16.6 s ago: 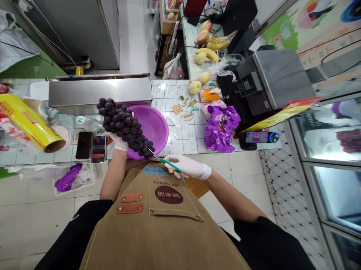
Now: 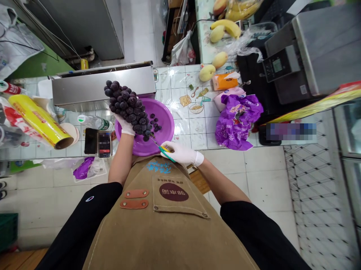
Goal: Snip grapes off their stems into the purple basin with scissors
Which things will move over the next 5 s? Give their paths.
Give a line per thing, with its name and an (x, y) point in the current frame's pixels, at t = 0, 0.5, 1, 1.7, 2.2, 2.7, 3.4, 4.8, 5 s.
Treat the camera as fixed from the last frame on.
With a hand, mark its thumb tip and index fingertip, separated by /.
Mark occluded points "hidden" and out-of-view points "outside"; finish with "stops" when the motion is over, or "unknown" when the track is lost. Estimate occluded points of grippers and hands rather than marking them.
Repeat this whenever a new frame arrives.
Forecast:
green and yellow scissors: (161, 149) (160, 149) (163, 146) (163, 145) (162, 141) (161, 140) (160, 139) (162, 146) (162, 147)
left hand: (112, 112)/(127, 94) (109, 110)/(125, 94) (104, 106)/(120, 90) (106, 108)/(120, 92) (106, 110)/(118, 94) (107, 110)/(120, 95) (106, 111)/(118, 98) (104, 115)/(117, 98) (105, 116)/(120, 101)
right hand: (160, 155)/(161, 152) (157, 154)/(160, 152) (162, 154)/(163, 150) (162, 148)/(163, 147) (162, 148)/(163, 144) (159, 148)/(163, 140) (159, 147)/(161, 139) (161, 150)/(161, 148) (160, 152)/(159, 150)

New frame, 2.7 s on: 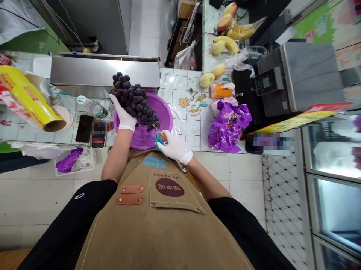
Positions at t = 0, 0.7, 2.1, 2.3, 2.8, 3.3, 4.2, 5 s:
bunch of dark grapes: (133, 99) (132, 100) (127, 100) (125, 99) (124, 99) (125, 100) (128, 101) (129, 101)
green and yellow scissors: (160, 135) (159, 134) (161, 139) (161, 139) (157, 143) stops
left hand: (109, 96)/(125, 84) (109, 96)/(122, 86) (106, 100)/(122, 86) (106, 102)/(124, 89) (106, 102)/(126, 87) (107, 103)/(128, 87) (109, 102)/(126, 86) (111, 102)/(127, 86)
right hand: (157, 142)/(161, 136) (156, 141)/(159, 135) (159, 142)/(159, 142) (159, 144)/(158, 143) (158, 151)/(157, 145) (155, 146)/(155, 138) (157, 145)/(156, 141) (156, 144)/(155, 145)

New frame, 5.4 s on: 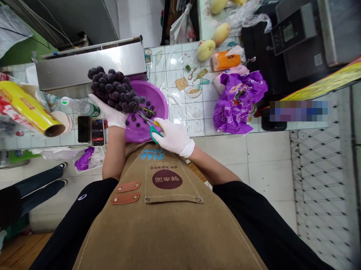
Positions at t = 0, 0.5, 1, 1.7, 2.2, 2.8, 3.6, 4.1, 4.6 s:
bunch of dark grapes: (115, 89) (115, 89) (123, 97) (124, 94) (125, 95) (129, 99) (129, 98) (128, 100) (126, 98)
green and yellow scissors: (152, 125) (152, 123) (168, 125) (160, 128) (158, 127) (159, 127) (155, 131) (153, 131) (161, 133)
left hand: (90, 94)/(105, 77) (89, 93)/(106, 79) (97, 100)/(112, 86) (98, 91)/(115, 75) (100, 93)/(117, 80) (104, 94)/(121, 87) (105, 93)/(120, 83) (105, 94)/(120, 85) (102, 95)/(116, 84)
right hand: (153, 133)/(154, 122) (154, 132)/(155, 123) (147, 132)/(157, 116) (157, 136)/(155, 131) (157, 134)/(154, 130) (163, 131)/(162, 132) (156, 133)/(156, 133) (154, 133)/(156, 135) (147, 138)/(155, 128)

